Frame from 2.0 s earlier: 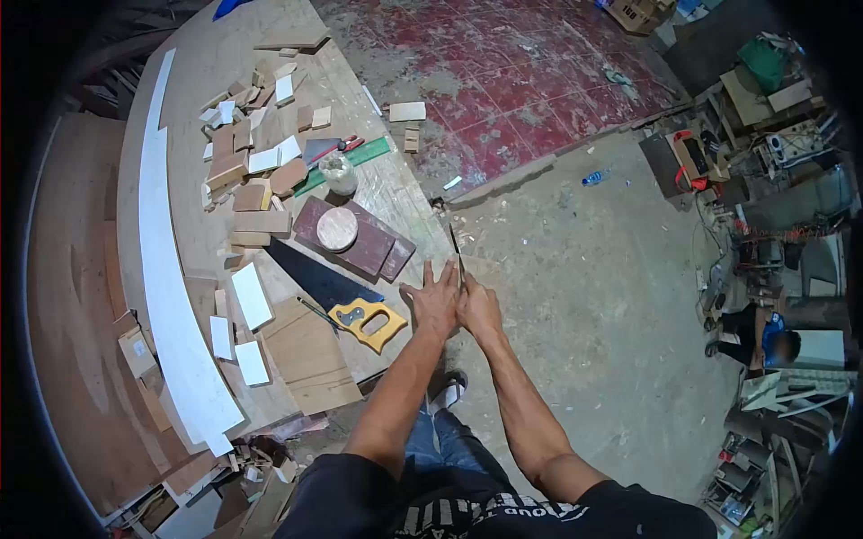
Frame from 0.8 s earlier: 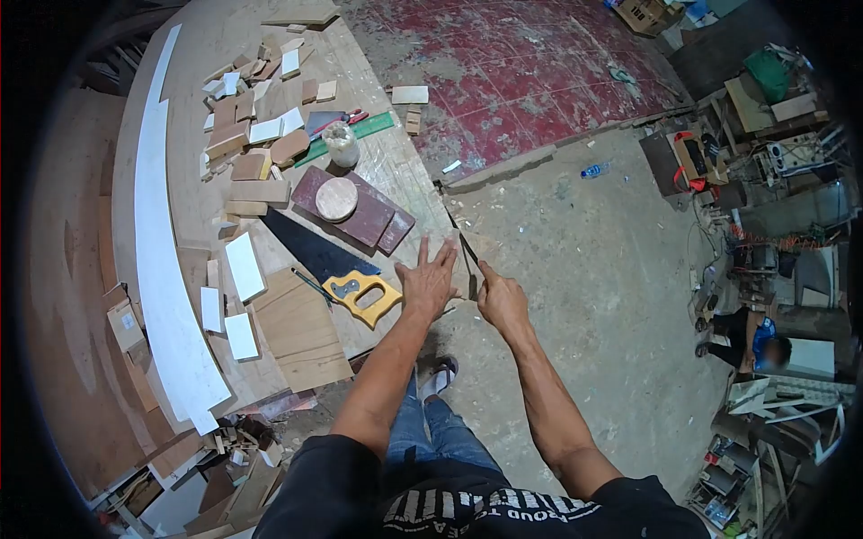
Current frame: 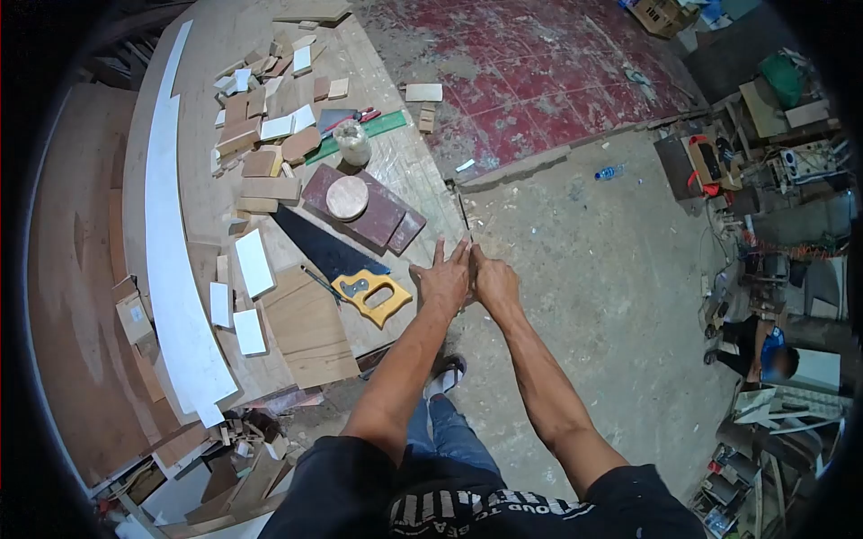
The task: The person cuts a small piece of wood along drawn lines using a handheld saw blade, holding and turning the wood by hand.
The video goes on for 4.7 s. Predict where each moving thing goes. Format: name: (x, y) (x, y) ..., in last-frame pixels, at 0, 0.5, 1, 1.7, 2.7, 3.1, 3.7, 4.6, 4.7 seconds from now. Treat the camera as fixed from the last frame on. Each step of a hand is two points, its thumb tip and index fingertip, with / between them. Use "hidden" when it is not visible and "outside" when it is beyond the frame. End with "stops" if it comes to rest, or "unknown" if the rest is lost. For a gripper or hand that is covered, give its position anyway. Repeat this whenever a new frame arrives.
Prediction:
thin hacksaw blade: (467, 224) (471, 241) (488, 241) (474, 242) stops
right hand: (476, 269)/(479, 245) (491, 278)/(486, 255) (499, 247)/(486, 244) (482, 265)/(480, 250) (487, 257)/(482, 249) (487, 253)/(480, 243) (484, 257)/(478, 249) (488, 258)/(483, 246) (492, 260)/(486, 247)

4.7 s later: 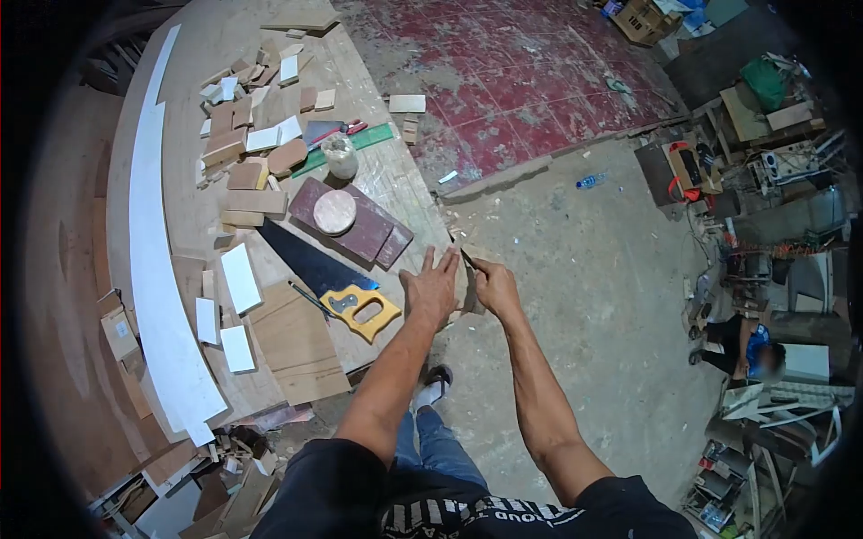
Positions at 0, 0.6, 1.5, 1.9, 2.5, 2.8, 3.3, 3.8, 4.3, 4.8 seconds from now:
left hand: (455, 302)/(458, 253) (454, 304)/(454, 254) (455, 303)/(456, 254) (452, 309)/(448, 259) outside outside (452, 309)/(448, 266) stops
right hand: (480, 273)/(474, 260) (483, 261)/(475, 257) (483, 288)/(479, 279) (474, 300)/(473, 287) (451, 312)/(457, 297) (459, 299)/(460, 293) (481, 283)/(475, 269) (491, 263)/(480, 264) (484, 255)/(478, 261) (478, 261)/(466, 261)

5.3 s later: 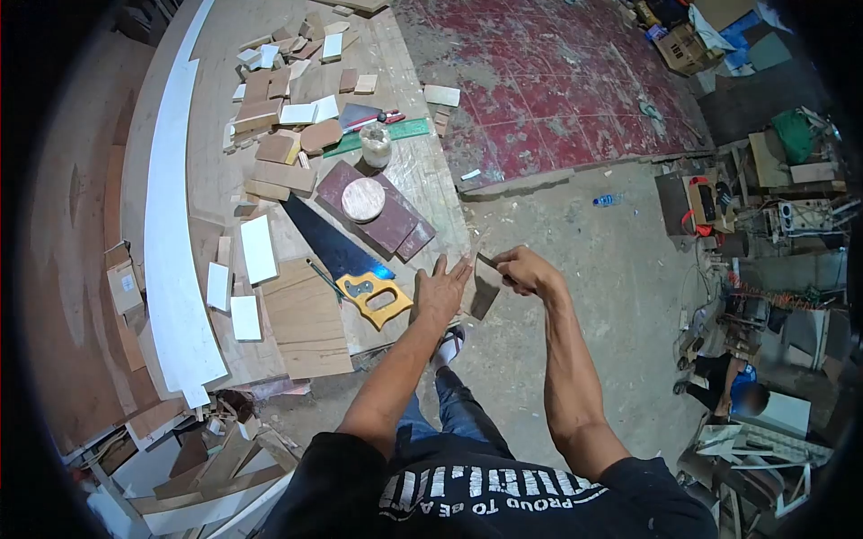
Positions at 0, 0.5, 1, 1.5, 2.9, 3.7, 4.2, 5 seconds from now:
thin hacksaw blade: (487, 259) (531, 258) (524, 244) (504, 249) (484, 267) (485, 269) (491, 274) (490, 276)
left hand: (457, 308)/(468, 264) (458, 302)/(475, 256) (472, 315)/(479, 291) (460, 309)/(465, 271) stops
right hand: (506, 271)/(488, 267) (516, 274)/(518, 282) (500, 278)/(501, 279) (512, 286)/(514, 274) (493, 278)/(481, 263) (493, 284)/(486, 268) (503, 293)/(492, 279) (497, 301)/(493, 287)

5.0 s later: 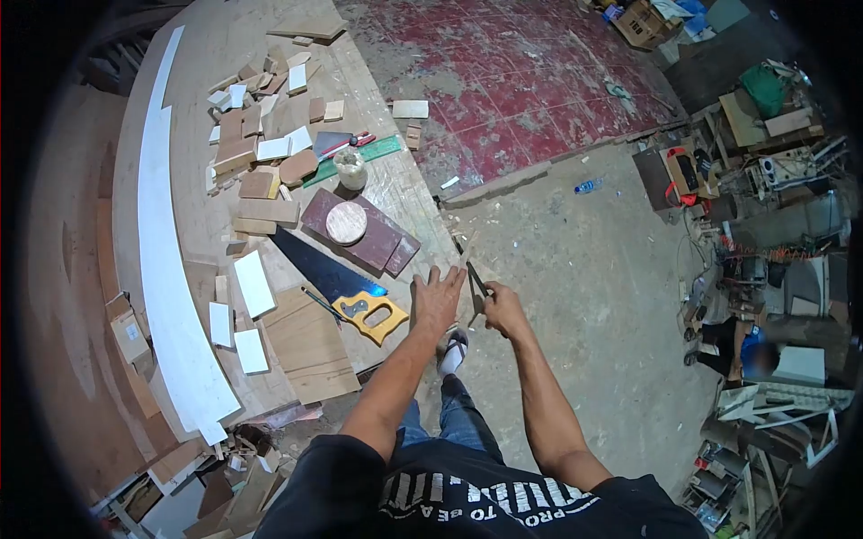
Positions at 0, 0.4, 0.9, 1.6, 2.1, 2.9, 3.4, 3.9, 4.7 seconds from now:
right hand: (487, 301)/(482, 288) (475, 287)/(471, 274) (485, 280)/(471, 269) (474, 274)/(466, 264) (472, 277)/(467, 267) (483, 294)/(477, 278) (478, 287)/(470, 273) (481, 299)/(476, 285) (476, 291)/(470, 282)

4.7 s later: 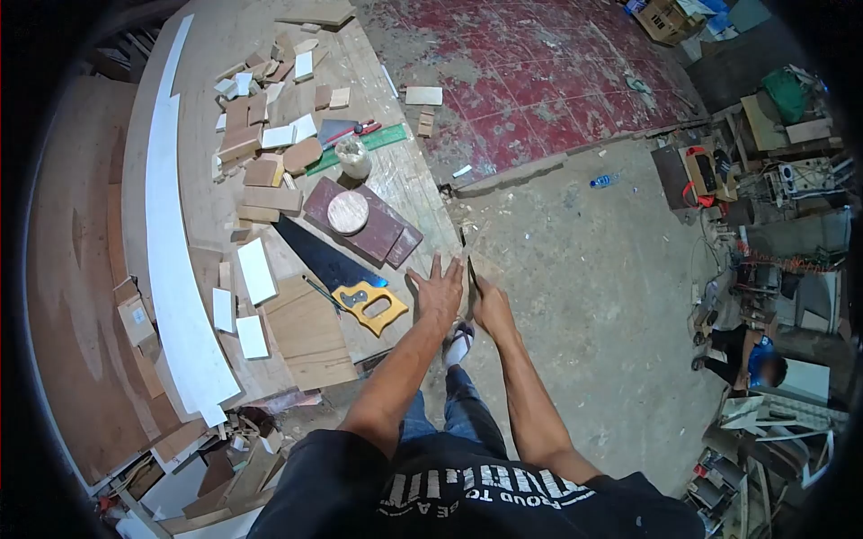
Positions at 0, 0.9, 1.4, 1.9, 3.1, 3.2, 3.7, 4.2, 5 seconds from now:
thin hacksaw blade: (473, 275) (477, 275) (470, 254) (471, 267) (468, 263) (473, 279) (468, 265) (470, 272) (472, 272)
right hand: (478, 286)/(472, 277) (487, 296)/(479, 283) (484, 279)/(478, 271) (480, 291)/(477, 281) (472, 286)/(472, 278) (474, 300)/(474, 291) (471, 293)/(474, 287) (470, 296)/(476, 282) (473, 308)/(481, 289)

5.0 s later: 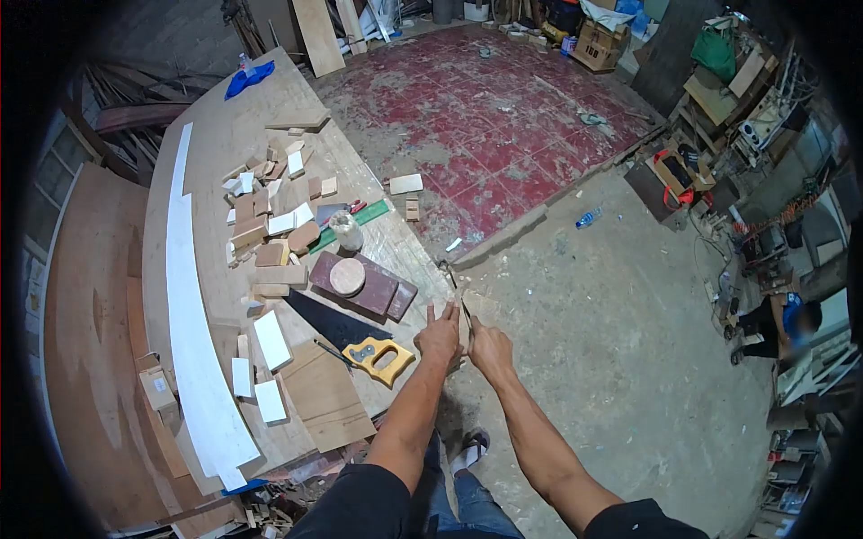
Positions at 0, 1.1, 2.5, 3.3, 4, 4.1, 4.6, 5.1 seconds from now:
right hand: (474, 341)/(478, 323) (484, 320)/(478, 315) (479, 337)/(476, 318) (480, 324)/(476, 313) (478, 322)/(477, 314) (479, 326)/(475, 313) (474, 317)/(472, 309) (503, 352)/(500, 339)

